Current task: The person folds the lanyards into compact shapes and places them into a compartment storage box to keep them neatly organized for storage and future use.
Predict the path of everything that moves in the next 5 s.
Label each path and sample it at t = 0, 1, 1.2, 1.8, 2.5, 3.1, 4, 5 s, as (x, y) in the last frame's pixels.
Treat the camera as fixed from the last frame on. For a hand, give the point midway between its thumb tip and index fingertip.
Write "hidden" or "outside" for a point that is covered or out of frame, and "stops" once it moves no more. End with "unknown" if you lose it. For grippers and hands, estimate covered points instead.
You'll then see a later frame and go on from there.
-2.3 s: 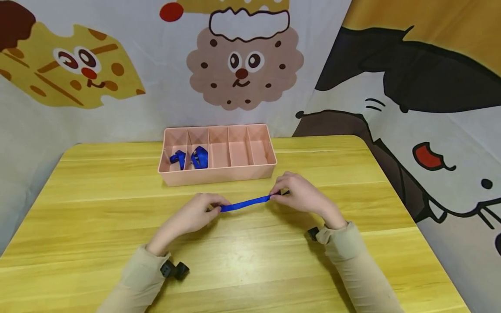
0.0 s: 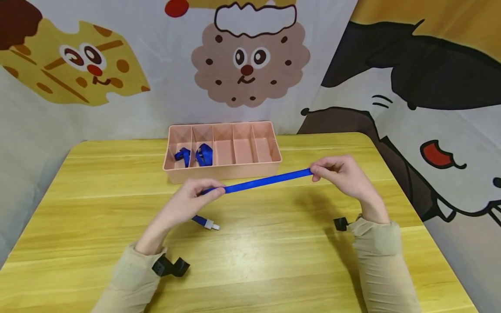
blue lanyard with white clip: (258, 183) (259, 172) (256, 172) (250, 177) (247, 180) (239, 183) (231, 190) (231, 189)
left hand: (225, 192) (241, 188) (243, 186) (244, 190) (245, 190) (240, 185) (232, 179) (233, 176)
right hand: (313, 171) (305, 147) (299, 150) (293, 154) (285, 157) (265, 172) (231, 207) (237, 193)

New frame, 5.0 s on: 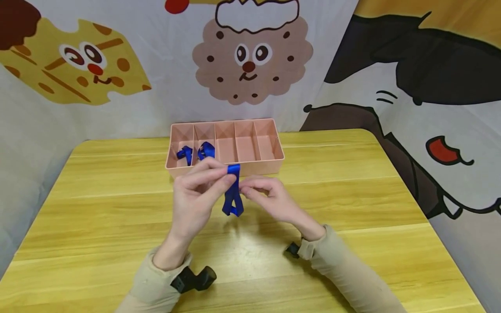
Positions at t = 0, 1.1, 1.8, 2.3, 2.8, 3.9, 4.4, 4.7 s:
blue lanyard with white clip: (233, 189) (236, 191) (235, 188) (235, 181) (236, 188) (225, 183) (223, 179) (220, 183)
left hand: (236, 175) (238, 180) (239, 177) (235, 173) (239, 175) (228, 164) (218, 157) (210, 153)
right hand: (239, 192) (241, 196) (238, 185) (242, 178) (237, 182) (225, 192) (225, 195) (223, 199)

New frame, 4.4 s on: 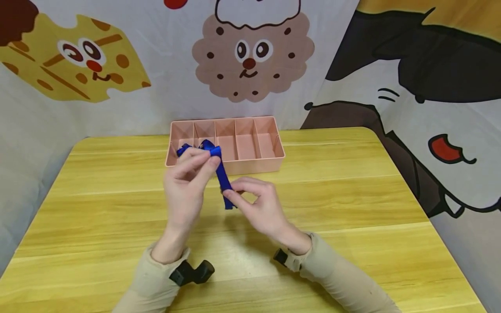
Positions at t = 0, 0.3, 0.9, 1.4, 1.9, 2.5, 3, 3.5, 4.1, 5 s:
blue lanyard with white clip: (222, 177) (220, 182) (225, 175) (245, 179) (253, 191) (239, 180) (249, 182) (258, 181) (260, 182) (254, 180)
left hand: (218, 155) (210, 151) (205, 147) (216, 149) (240, 172) (233, 163) (247, 172) (253, 174) (259, 178) (254, 175)
right hand: (225, 194) (223, 197) (231, 192) (246, 182) (247, 183) (239, 188) (254, 171) (261, 163) (260, 162) (259, 169)

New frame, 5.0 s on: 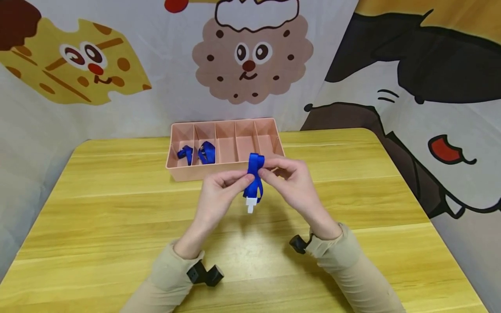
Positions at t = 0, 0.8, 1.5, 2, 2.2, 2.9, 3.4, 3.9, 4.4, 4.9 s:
blue lanyard with white clip: (254, 181) (254, 182) (253, 183) (256, 185) (259, 180) (264, 179) (266, 180) (267, 181) (266, 179) (264, 176)
left hand: (254, 176) (257, 177) (258, 179) (261, 182) (263, 182) (260, 188) (261, 188) (265, 188) (261, 188) (259, 188)
right hand: (259, 170) (260, 171) (259, 175) (260, 168) (264, 166) (271, 173) (276, 175) (276, 174) (270, 174) (270, 169)

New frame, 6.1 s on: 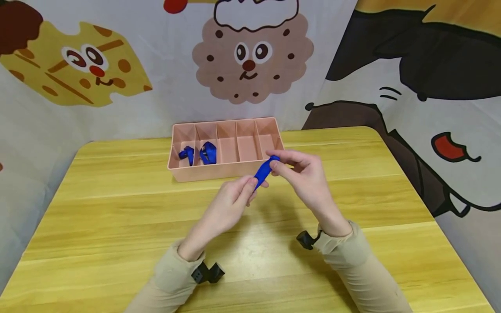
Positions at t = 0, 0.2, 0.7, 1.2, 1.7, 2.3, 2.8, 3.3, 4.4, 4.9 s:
blue lanyard with white clip: (263, 172) (263, 170) (264, 173) (264, 178) (262, 175) (265, 179) (256, 176) (255, 177) (242, 175) (249, 176)
left hand: (262, 183) (261, 184) (264, 182) (265, 182) (262, 182) (263, 185) (256, 182) (255, 180) (244, 173) (250, 176)
right hand: (271, 158) (271, 156) (272, 156) (276, 158) (274, 159) (274, 159) (268, 163) (266, 163) (247, 182) (253, 179)

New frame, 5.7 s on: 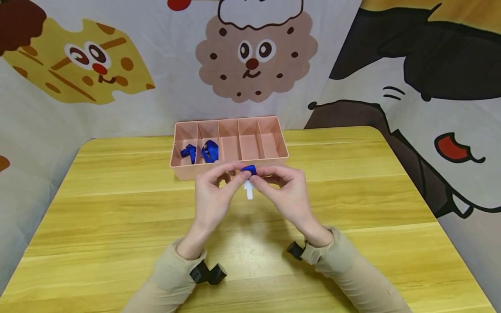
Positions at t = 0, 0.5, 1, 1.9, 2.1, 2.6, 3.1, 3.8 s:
blue lanyard with white clip: (249, 175) (250, 174) (251, 173) (254, 171) (253, 171) (253, 171) (246, 157) (227, 133)
left hand: (248, 170) (249, 169) (250, 169) (192, 147) (169, 146) (171, 156) stops
right hand: (253, 176) (255, 174) (256, 172) (258, 164) (258, 164) (258, 165) (248, 150) (223, 127)

